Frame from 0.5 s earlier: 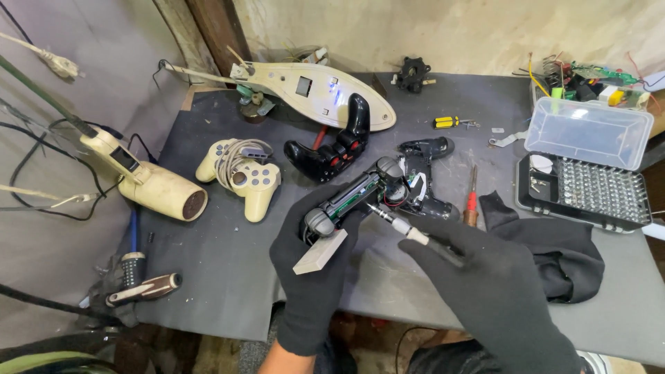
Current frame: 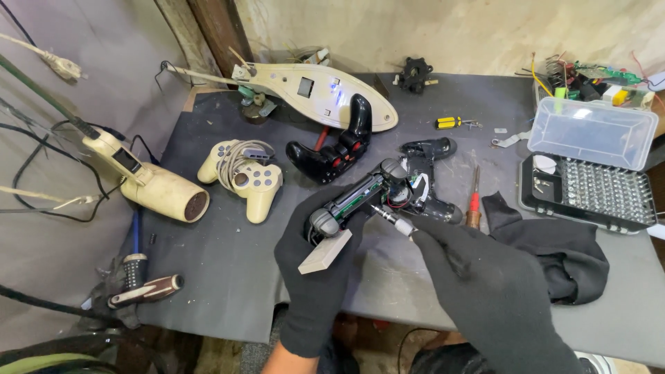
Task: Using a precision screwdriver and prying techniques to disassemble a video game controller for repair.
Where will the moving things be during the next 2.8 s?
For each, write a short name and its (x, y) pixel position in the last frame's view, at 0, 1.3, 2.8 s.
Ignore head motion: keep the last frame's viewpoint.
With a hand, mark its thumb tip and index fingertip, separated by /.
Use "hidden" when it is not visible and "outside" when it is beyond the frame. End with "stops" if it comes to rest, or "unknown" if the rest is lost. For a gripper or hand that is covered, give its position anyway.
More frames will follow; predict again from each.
right hand: (423, 237)/(423, 219) (424, 236)/(426, 220) (417, 239)/(430, 201)

